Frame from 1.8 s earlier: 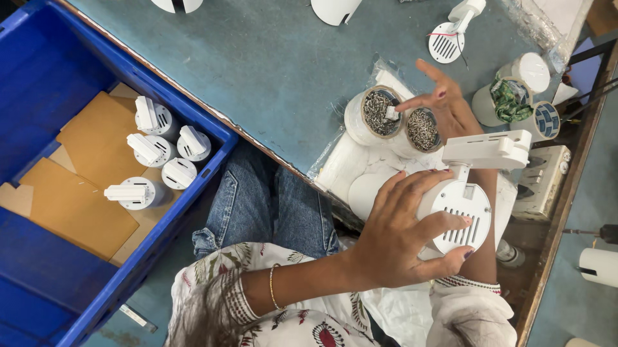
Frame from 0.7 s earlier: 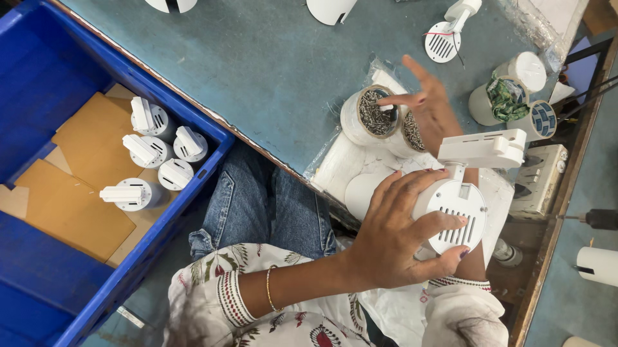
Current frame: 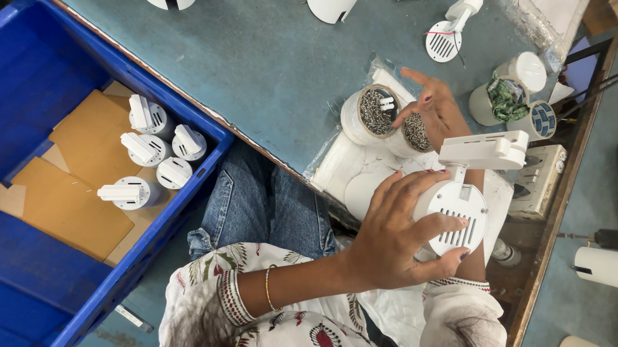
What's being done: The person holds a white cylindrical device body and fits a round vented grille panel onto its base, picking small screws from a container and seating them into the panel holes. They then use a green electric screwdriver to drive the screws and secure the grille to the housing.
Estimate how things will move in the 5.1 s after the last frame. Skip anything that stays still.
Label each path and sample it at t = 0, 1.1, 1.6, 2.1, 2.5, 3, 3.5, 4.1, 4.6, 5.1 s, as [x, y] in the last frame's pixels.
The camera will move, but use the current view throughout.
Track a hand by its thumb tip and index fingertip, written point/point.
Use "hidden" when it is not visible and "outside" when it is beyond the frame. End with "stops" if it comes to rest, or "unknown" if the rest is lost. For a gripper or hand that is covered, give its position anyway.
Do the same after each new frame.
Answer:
right hand: [428, 97]/[417, 94] [397, 115]/[387, 127] [397, 117]/[380, 120] [445, 99]/[421, 93] [400, 124]/[379, 134] [393, 117]/[392, 79] [437, 111]/[417, 112] [395, 126]/[370, 122] [409, 119]/[390, 110] [441, 101]/[412, 87]

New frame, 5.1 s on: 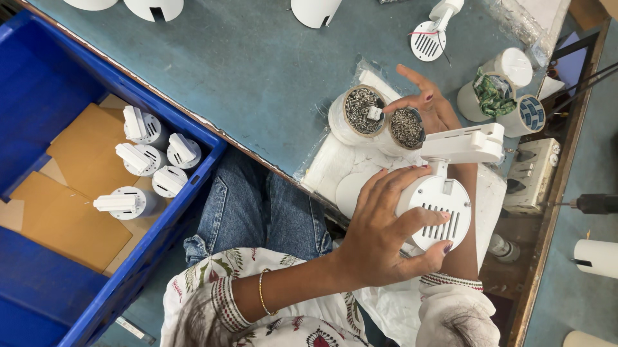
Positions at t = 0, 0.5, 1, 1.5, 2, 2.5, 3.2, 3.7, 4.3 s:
white cylindrical light housing with vented grille and track adapter: [434, 208] [433, 207] [435, 208] [434, 207] [435, 204] [432, 194] [423, 182] stops
small silver screw: hidden hidden hidden [375, 103] hidden hidden [433, 208] stops
left hand: [443, 251]/[437, 222] [443, 248]/[436, 220] [444, 249]/[436, 222] [442, 247]/[435, 220] [443, 246]/[434, 219] [444, 237]/[438, 203] [437, 225]/[435, 184] [432, 223]/[436, 183] [418, 194]/[432, 162]
right hand: [427, 98]/[400, 86] [384, 117]/[382, 108] [383, 105]/[386, 99] [379, 105]/[378, 98] [412, 89]/[416, 81] [506, 136]/[516, 134] [440, 217]/[446, 205] [435, 223]/[441, 213] [436, 219]/[440, 210]

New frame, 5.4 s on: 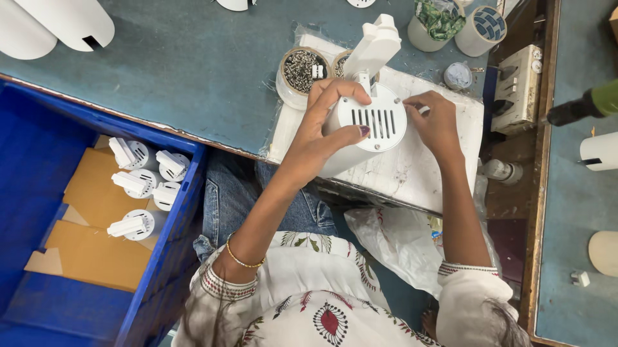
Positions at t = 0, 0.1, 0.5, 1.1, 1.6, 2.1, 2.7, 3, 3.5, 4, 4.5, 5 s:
white cylindrical light housing with vented grille and track adapter: [367, 123] [367, 123] [366, 121] [369, 120] [372, 118] [371, 117] [368, 116] [370, 115] [376, 114] [374, 115] [369, 112] [368, 116]
green electric screwdriver: [599, 101] [599, 101] [599, 101] [599, 101] [599, 101] [603, 76] [559, 12] outside outside outside outside outside
small silver screw: [377, 147] [376, 147] [376, 147] [382, 142] [385, 140] [384, 138] [380, 137] [382, 137] [386, 137] [384, 138] [382, 136] [379, 138]
left hand: [362, 137]/[365, 105] [361, 137]/[364, 105] [361, 138]/[363, 105] [367, 134]/[351, 60] [371, 131]/[354, 64] [370, 131]/[370, 81] [365, 127]/[369, 88] [366, 128]/[369, 86] [369, 129]/[374, 85] [369, 129]/[363, 67] [364, 125]/[374, 83] [363, 126]/[369, 92]
right hand: [408, 108]/[405, 100] [405, 105]/[402, 98] [403, 96]/[405, 91] [361, 98]/[357, 88] [369, 103]/[356, 89] outside outside outside outside outside outside outside

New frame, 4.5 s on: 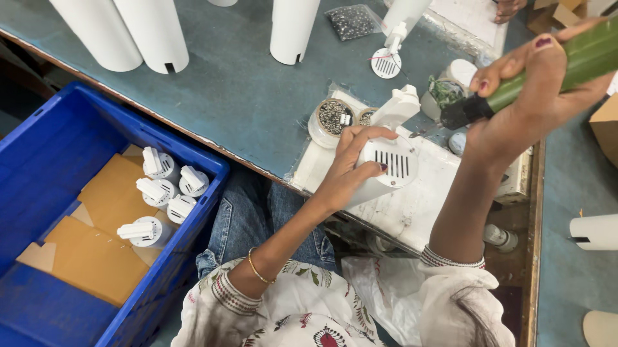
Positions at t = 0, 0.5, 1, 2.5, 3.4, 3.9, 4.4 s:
green electric screwdriver: [550, 74] [542, 91] [537, 95] [523, 101] [507, 151] [498, 160] [522, 109]
small silver screw: [394, 183] [391, 185] [392, 187] [400, 191] [404, 183] [407, 187] [402, 179]
small silver screw: [371, 142] [370, 143] [370, 145] [377, 150] [382, 142] [384, 144] hidden
left hand: [379, 172]/[392, 139] [379, 173]/[388, 146] [379, 175]/[388, 148] [387, 181]/[392, 153] [392, 173]/[397, 145] [393, 177]/[397, 147] [390, 167]/[385, 121]
right hand: [541, 44]/[552, 40] [531, 67]/[537, 71] [530, 75]/[547, 72] [532, 86]/[551, 86] [536, 126]/[547, 110] [545, 146]/[540, 118] [540, 56]/[547, 48]

